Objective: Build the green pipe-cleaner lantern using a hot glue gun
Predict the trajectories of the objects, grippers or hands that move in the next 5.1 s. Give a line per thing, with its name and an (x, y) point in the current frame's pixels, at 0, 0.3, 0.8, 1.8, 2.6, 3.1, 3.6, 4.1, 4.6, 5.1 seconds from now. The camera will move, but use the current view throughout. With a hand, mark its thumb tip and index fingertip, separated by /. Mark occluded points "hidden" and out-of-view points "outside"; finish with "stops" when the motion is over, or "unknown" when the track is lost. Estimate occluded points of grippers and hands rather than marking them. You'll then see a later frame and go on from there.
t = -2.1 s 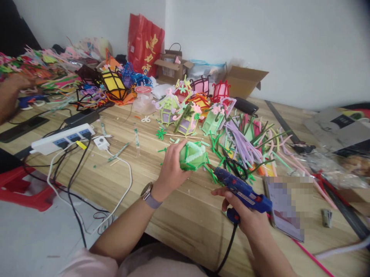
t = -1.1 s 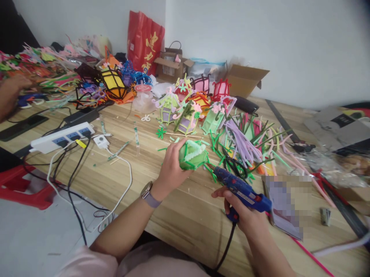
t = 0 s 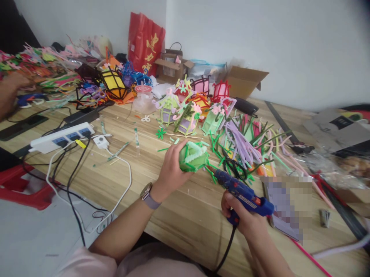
right hand: (223, 191)/(227, 212) (223, 191)/(227, 213) (223, 191)/(228, 214) (222, 191)/(230, 216) (223, 193)/(229, 217) (223, 191)/(230, 216) (226, 191)/(222, 205) (224, 196)/(219, 205) (224, 197)/(223, 212) (224, 196)/(226, 215)

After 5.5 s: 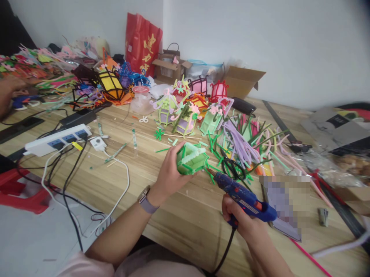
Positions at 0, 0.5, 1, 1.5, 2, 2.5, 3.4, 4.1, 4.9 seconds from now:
green pipe-cleaner lantern: (192, 159) (192, 160) (192, 160) (192, 160) (192, 160) (192, 160) (194, 162) (171, 149) (197, 151)
blue hot glue gun: (243, 199) (243, 198) (243, 197) (244, 197) (243, 197) (245, 198) (244, 198) (217, 207) (217, 208)
left hand: (200, 172)/(185, 142) (200, 172)/(185, 142) (199, 172)/(185, 143) (200, 172)/(185, 142) (201, 172)/(185, 142) (201, 173)/(185, 142) (201, 176)/(189, 144) (181, 150)/(164, 133) (205, 157)/(192, 131)
right hand: (222, 197)/(226, 217) (221, 196)/(227, 217) (221, 194)/(227, 216) (226, 196)/(220, 203) (225, 198)/(225, 213) (225, 197)/(227, 218) (226, 197)/(229, 216) (214, 206)/(212, 202) (237, 207)/(243, 212)

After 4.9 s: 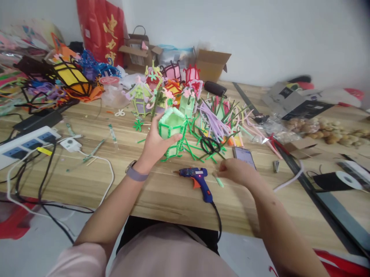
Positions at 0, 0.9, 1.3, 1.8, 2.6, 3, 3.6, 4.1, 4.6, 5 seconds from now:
green pipe-cleaner lantern: (173, 132) (177, 139) stops
short pale green pipe-cleaner piece: (220, 182) (194, 134) (202, 130) (198, 127) (188, 130) (187, 132) stops
left hand: (180, 136)/(166, 114) (184, 145)/(171, 124) (184, 146)/(172, 124) (186, 147)/(174, 124) (186, 150)/(176, 126) (187, 151)/(177, 127) unknown
right hand: (215, 174)/(220, 177) (194, 135)/(194, 134) (200, 127)/(201, 124) (192, 131)/(197, 124) (184, 134)/(189, 130) (184, 135)/(187, 132) (184, 135)/(192, 135) (183, 136)/(193, 136) (183, 136)/(189, 138) (183, 137)/(188, 138)

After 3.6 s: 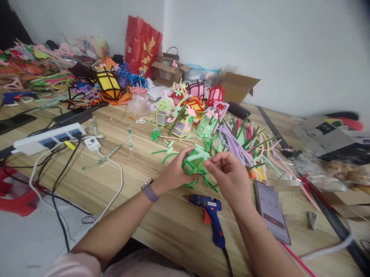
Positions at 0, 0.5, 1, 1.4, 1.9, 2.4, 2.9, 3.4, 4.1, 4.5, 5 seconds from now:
right hand: (204, 161)/(213, 162) (203, 161)/(213, 163) (203, 161)/(208, 163) (202, 162)/(207, 163) (202, 162)/(208, 163) (202, 162)/(204, 163) (202, 161)/(203, 162) (212, 157)/(211, 158) (201, 162)/(203, 167) stops

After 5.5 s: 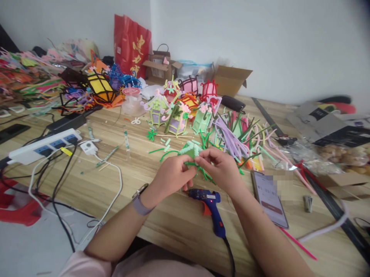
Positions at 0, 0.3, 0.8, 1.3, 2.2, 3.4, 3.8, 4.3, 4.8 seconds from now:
green pipe-cleaner lantern: (189, 158) (189, 158) (189, 157) (189, 158) (188, 164) (184, 158) (183, 157) (182, 156) (185, 156)
short pale green pipe-cleaner piece: (196, 152) (196, 152) (196, 153) (196, 152) (196, 152) (190, 152) stops
left hand: (196, 169)/(195, 173) (195, 169)/(196, 171) (194, 166)/(195, 173) (189, 159)/(194, 168) (188, 148)/(193, 146) (195, 144)/(196, 142) (194, 144)/(195, 142) (190, 136)/(188, 133) (184, 153)/(184, 158)
right hand: (196, 157)/(198, 161) (195, 157)/(198, 162) (196, 158)/(198, 162) (195, 157)/(198, 162) (196, 156)/(198, 163) (214, 146)/(217, 156) (208, 149)/(215, 161) (191, 160)/(189, 158) (191, 162)/(189, 159)

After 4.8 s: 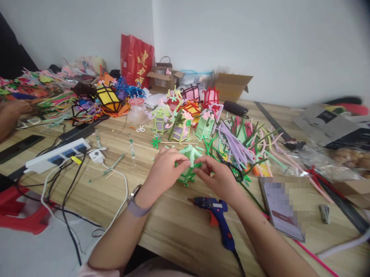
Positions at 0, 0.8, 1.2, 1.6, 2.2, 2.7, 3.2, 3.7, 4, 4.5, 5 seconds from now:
green pipe-cleaner lantern: (189, 164) (189, 161) (185, 158) (183, 158) stops
blue hot glue gun: (216, 212) (217, 212) (243, 205) (227, 187) (223, 189) (217, 188) (216, 189) (215, 189) (218, 191) (228, 206) (219, 205)
short pale green pipe-cleaner piece: (192, 158) (193, 153) (191, 152) (190, 151) (190, 154) (191, 153) (191, 154) (190, 153) (190, 153) (187, 151) (187, 153)
right hand: (195, 169)/(194, 166) (219, 223)/(224, 226) (231, 215)/(235, 215) (214, 188)/(213, 186) (208, 188)/(213, 200) (205, 188)/(210, 198) (203, 188)/(209, 197) (203, 188)/(209, 198) (207, 189)/(213, 199) (222, 205)/(222, 207) (228, 193)/(229, 190)

